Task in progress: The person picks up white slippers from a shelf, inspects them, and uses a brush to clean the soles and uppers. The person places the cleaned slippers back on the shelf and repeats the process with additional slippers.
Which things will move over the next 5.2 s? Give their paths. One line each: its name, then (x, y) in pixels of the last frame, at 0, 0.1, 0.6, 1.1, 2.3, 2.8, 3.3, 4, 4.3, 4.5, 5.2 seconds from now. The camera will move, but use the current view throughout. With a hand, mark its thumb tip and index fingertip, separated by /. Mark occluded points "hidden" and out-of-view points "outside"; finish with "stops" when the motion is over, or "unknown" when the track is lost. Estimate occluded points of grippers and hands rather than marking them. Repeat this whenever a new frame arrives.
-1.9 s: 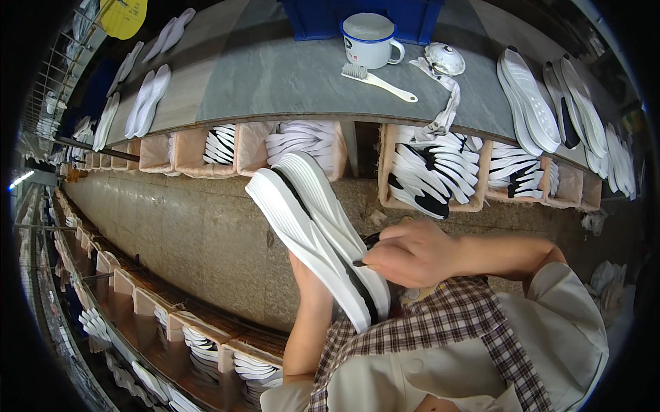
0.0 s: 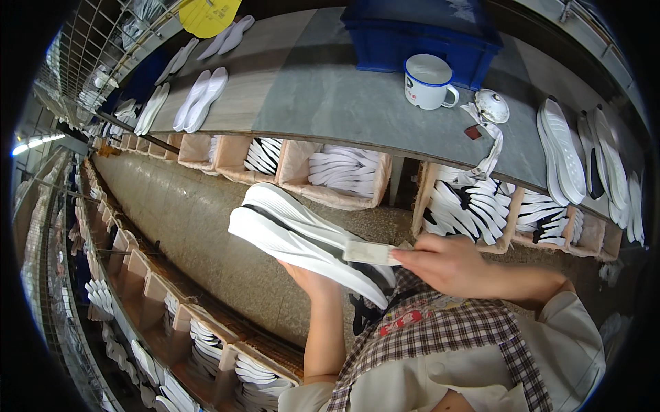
white cleaning brush: (386, 254) (371, 239) (402, 182) (386, 257) (403, 271) (434, 128) (429, 120) (433, 125) stops
white sole with black tread: (304, 255) (313, 252) (297, 273) (304, 277) (325, 281) (272, 308) (272, 276) (454, 325) (551, 357) (603, 342) hidden
white sole with black tread: (315, 227) (319, 218) (320, 239) (325, 242) (352, 252) (297, 271) (298, 248) (485, 298) (563, 354) (596, 365) hidden
left hand: (299, 241)/(285, 231) (309, 240)/(280, 233) (306, 249)/(320, 230) (311, 246)/(324, 231) (320, 258)/(328, 244) (287, 254)/(306, 243) (283, 236)/(294, 230) (413, 294)/(417, 255) (517, 333)/(540, 316) (574, 330)/(600, 296) (629, 260)/(633, 266)
right hand: (408, 258)/(389, 242) (404, 260)/(385, 245) (418, 209)/(406, 188) (409, 265)/(393, 252) (431, 268)/(408, 265) (440, 134)/(434, 131) (451, 128)/(445, 121) (470, 250)/(425, 256) (543, 331)/(528, 308) (574, 358)/(580, 324) unknown

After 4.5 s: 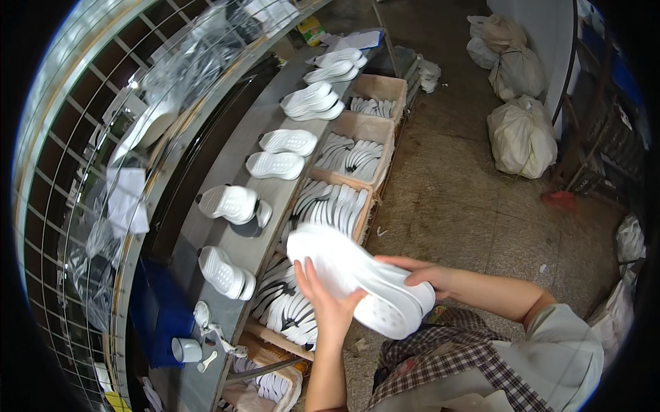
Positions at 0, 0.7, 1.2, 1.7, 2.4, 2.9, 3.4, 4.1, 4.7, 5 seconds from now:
white sole with black tread: (349, 280) (327, 155) (331, 105) (313, 93) (324, 78) (326, 88) (318, 94) (318, 88) stops
white sole with black tread: (392, 280) (387, 111) (335, 93) (301, 85) (313, 69) (317, 79) (309, 90) (310, 81) stops
white sole with black tread: hidden hidden hidden hidden (305, 108) (310, 121) (294, 115) (322, 222) (335, 403) outside
stack of white soles: (312, 102) (312, 102) (312, 102) (312, 102) (331, 87) (333, 98) (330, 103) (326, 96) stops
left hand: (366, 290)/(319, 260) (323, 153)/(336, 135) (337, 97)/(321, 103) (309, 116)/(308, 124) (330, 91)/(326, 99) (318, 125)/(311, 135) (298, 126)/(288, 124) (358, 239)/(315, 255) (339, 411)/(330, 401) outside
right hand: (403, 287)/(373, 265) (418, 121)/(397, 123) (348, 98)/(343, 93) (294, 76)/(296, 87) (313, 61)/(309, 73) (317, 69)/(313, 82) (314, 81)/(314, 89) (345, 218)/(307, 222) (342, 399)/(330, 404) (230, 377)/(231, 374)

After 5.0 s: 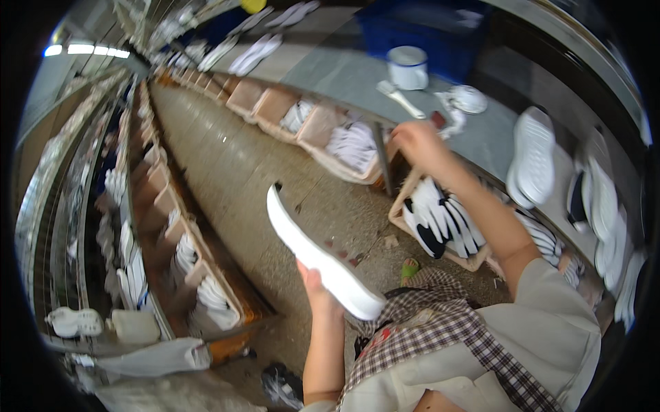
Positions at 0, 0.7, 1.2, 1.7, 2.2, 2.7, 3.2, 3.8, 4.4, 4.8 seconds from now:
white cleaning brush: (401, 100) (415, 73) (418, 63) (334, 110) (305, 124) (305, 122) (309, 128) (379, 95) (390, 90) (390, 90)
small red-brown abrasive pad: (437, 119) (437, 119) (437, 119) (437, 119) (437, 119) (437, 119) (437, 119) (437, 119) (386, 141) (341, 161)
white sole with black tread: (320, 260) (298, 154) (289, 159) (305, 141) (314, 142) (313, 148) (314, 152) (303, 152) (307, 172) (315, 178)
left hand: (316, 266)/(311, 246) (284, 149)/(300, 146) (278, 143)/(293, 147) (287, 130)/(298, 131) (293, 133)/(303, 134) (293, 133)/(303, 133) (293, 135)/(303, 136) (296, 142)/(305, 145) (302, 162)/(309, 165) (303, 164)/(317, 169)
right hand: (397, 144)/(399, 143) (433, 82)/(434, 78) (429, 65)/(435, 65) (357, 126)/(357, 121) (329, 155)/(328, 146) (330, 155)/(328, 144) (335, 162)/(334, 152) (396, 109)/(393, 114) (437, 113)/(441, 114) (337, 157)/(332, 156)

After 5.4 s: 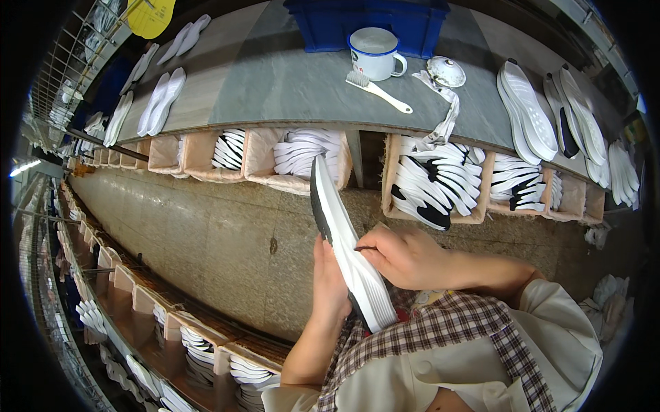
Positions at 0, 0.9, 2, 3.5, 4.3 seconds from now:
white cleaning brush: (377, 92) (377, 92) (377, 92) (350, 103) (372, 95)
small red-brown abrasive pad: (360, 248) (371, 257) (410, 187) (421, 87) hidden
white sole with black tread: (349, 250) (356, 252) (358, 248) (298, 225) (352, 214)
left hand: (324, 242)/(338, 234) (334, 244)/(336, 235) (336, 242)/(346, 237) (282, 217)/(292, 209) (357, 198)/(365, 190)
right hand: (368, 260)/(363, 244) (379, 263)/(374, 252) (415, 169)/(412, 162) (364, 122)/(358, 106) (408, 242)/(389, 233)

